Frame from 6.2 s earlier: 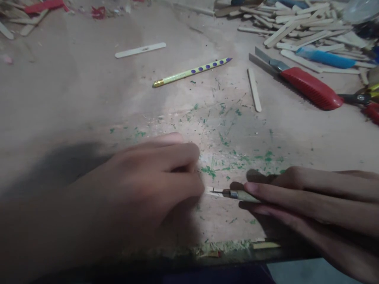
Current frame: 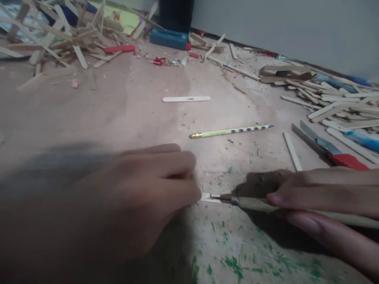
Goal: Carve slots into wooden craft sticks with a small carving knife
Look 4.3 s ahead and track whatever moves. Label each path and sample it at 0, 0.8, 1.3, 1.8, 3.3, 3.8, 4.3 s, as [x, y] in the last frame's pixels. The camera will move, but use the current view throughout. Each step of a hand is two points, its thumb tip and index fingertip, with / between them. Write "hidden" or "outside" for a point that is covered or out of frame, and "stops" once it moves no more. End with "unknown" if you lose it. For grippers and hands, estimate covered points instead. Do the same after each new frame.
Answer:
small carving knife with wooden handle: [264, 206] hidden hidden [257, 191] hidden [265, 201] hidden
left hand: [169, 184]/[171, 216] [179, 180]/[168, 217] [176, 180]/[164, 218] [179, 177]/[169, 213] [184, 178]/[171, 211] [183, 181]/[168, 218] [181, 184]/[166, 215]

